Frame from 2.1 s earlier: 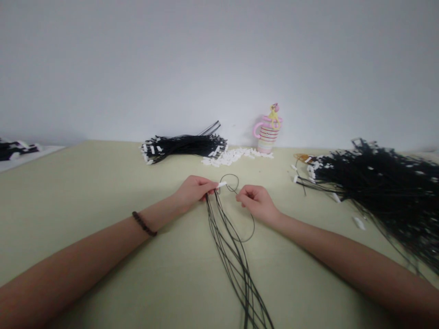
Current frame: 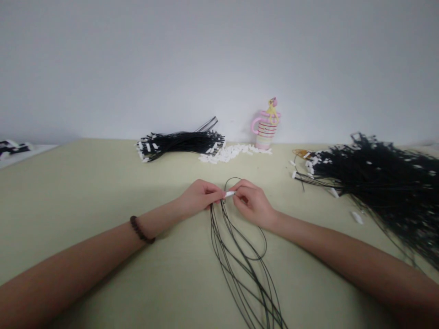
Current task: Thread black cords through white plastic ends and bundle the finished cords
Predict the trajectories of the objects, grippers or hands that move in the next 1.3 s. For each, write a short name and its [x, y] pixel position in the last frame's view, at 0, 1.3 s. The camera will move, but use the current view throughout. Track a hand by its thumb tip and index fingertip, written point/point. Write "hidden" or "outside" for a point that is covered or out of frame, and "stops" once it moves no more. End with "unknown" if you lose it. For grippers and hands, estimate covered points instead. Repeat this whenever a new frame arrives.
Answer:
bunch of black cords: [238, 258] [215, 248]
white plastic end: [230, 194] [221, 189]
left hand: [226, 194]/[220, 205] [216, 187]/[210, 197]
right hand: [237, 199]/[236, 205] [240, 190]/[230, 187]

